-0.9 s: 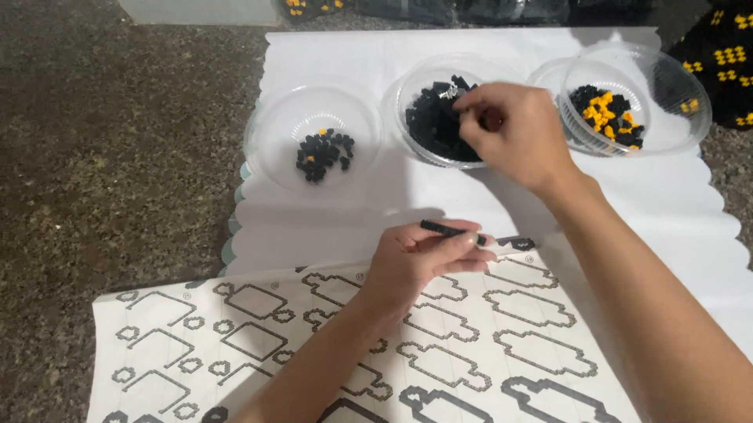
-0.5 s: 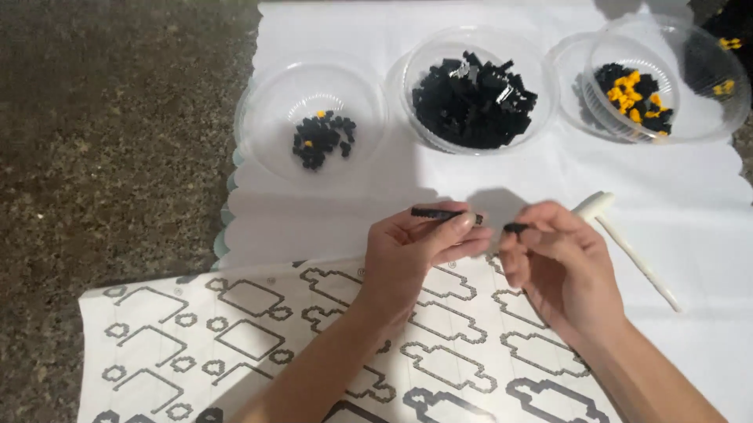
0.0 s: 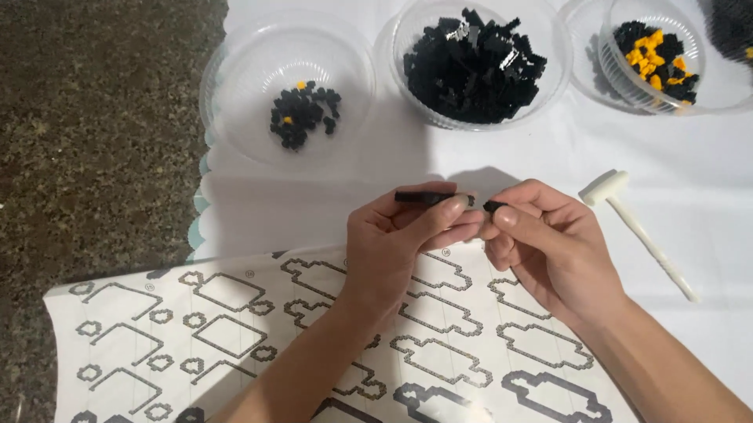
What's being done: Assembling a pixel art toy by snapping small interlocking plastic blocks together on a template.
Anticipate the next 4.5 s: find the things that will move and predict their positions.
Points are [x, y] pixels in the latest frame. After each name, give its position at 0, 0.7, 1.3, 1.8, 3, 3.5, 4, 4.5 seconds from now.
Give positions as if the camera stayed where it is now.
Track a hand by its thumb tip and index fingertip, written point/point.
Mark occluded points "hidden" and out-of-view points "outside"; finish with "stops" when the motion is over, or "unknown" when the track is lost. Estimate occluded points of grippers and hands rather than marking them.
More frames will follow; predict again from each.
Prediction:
small black block: [494, 208] [493, 209] [492, 218] [490, 215] [489, 215] [477, 212] [474, 213] [481, 213]
left hand: [458, 205]/[457, 193] [459, 210]/[462, 198] [459, 210]/[461, 198] [464, 212]/[467, 202] [460, 215]/[464, 207] [458, 215]/[458, 201] [456, 216]/[456, 203] [464, 219]/[462, 206]
right hand: [501, 214]/[496, 214] [504, 217]/[498, 217] [504, 223]/[500, 225] [503, 216]/[500, 231] [499, 218]/[498, 232] [492, 213]/[487, 225] [487, 217]/[483, 226] [493, 217]/[492, 227]

